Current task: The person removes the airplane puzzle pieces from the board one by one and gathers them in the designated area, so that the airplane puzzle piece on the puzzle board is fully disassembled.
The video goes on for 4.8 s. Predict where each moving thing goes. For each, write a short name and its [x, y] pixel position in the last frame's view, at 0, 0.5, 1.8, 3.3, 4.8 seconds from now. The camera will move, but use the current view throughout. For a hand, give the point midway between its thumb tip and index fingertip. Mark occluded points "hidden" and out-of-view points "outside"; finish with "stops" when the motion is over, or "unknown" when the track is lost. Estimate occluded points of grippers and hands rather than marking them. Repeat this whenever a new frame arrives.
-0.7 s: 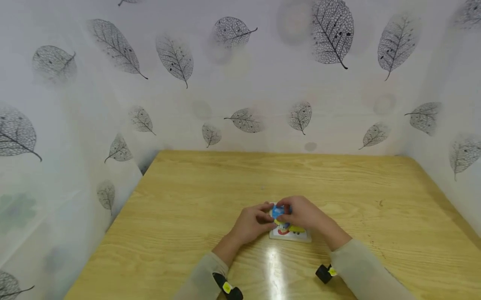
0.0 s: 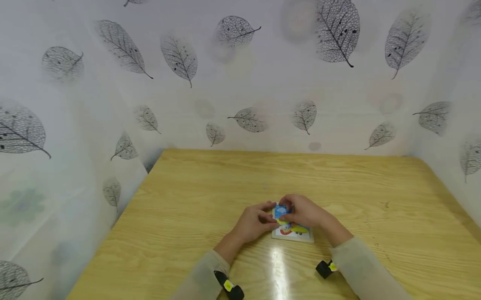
blue corner puzzle piece with cloud: [280, 211] [284, 209] [319, 209] hidden hidden
right hand: [279, 212] [282, 209] [319, 208] [303, 207] [288, 210]

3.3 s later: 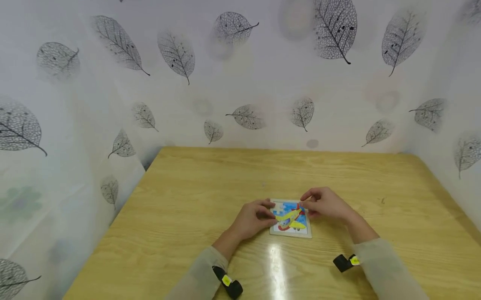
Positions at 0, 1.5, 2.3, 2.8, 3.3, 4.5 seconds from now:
blue sky edge puzzle piece: [289, 208] [289, 206] [294, 205] [308, 201] [328, 201] [336, 208]
right hand: [300, 203] [286, 206] [295, 202] [311, 199] [328, 198] [325, 201]

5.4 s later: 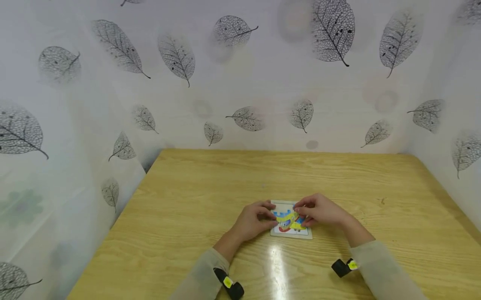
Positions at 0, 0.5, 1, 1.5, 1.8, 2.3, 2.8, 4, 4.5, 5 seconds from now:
puzzle piece with red airplane tail: [300, 210] [300, 210] [302, 209] [310, 205] [321, 204] [347, 206] [356, 210] stops
right hand: [295, 209] [294, 215] [296, 212] [308, 201] [320, 201] [348, 203] [355, 209] [324, 203] [297, 210] [280, 216]

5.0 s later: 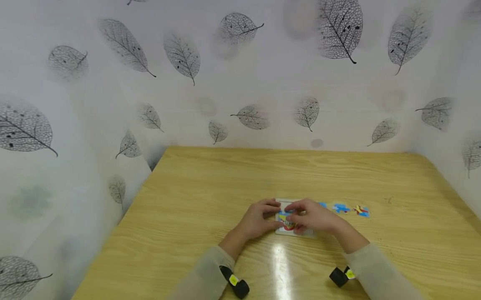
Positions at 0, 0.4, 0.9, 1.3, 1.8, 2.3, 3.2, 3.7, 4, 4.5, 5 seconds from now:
blue puzzle piece with yellow wingtip: [283, 217] [283, 216] [294, 213] [308, 218] [320, 219] [320, 219] hidden hidden hidden hidden hidden
puzzle piece with yellow fuselage: [295, 217] [295, 217] [295, 217] [295, 217] [295, 217] [295, 217] [295, 217] [295, 216] [297, 214] [304, 217] [316, 216]
right hand: [285, 215] [285, 213] [296, 211] [310, 216] [321, 218] [323, 219] [294, 210] [293, 211] [295, 210] [307, 211] [320, 214]

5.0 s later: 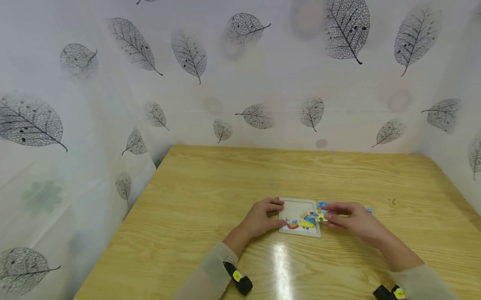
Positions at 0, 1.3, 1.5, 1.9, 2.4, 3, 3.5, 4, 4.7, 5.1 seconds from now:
puzzle piece with yellow fuselage: [320, 216] [344, 221] stops
blue and yellow edge puzzle piece: [310, 217] [310, 217] [310, 217] [310, 217] [308, 216] [312, 216] [310, 217] [318, 216] [349, 217] [365, 220]
right hand: [324, 213] [346, 220] [345, 219] [324, 214] [307, 217] [309, 217] [311, 215] [321, 214] [348, 217] [365, 219]

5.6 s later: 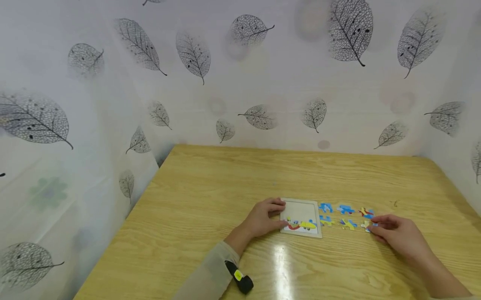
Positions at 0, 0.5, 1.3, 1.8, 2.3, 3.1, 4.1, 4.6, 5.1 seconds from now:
white puzzle piece with red airplane nose: [292, 227] [292, 227] [292, 227] [292, 227] [288, 223] [297, 220] [327, 233] stops
right hand: [370, 225] [360, 220] [318, 215] [296, 215] [288, 220] [300, 215] [328, 230] stops

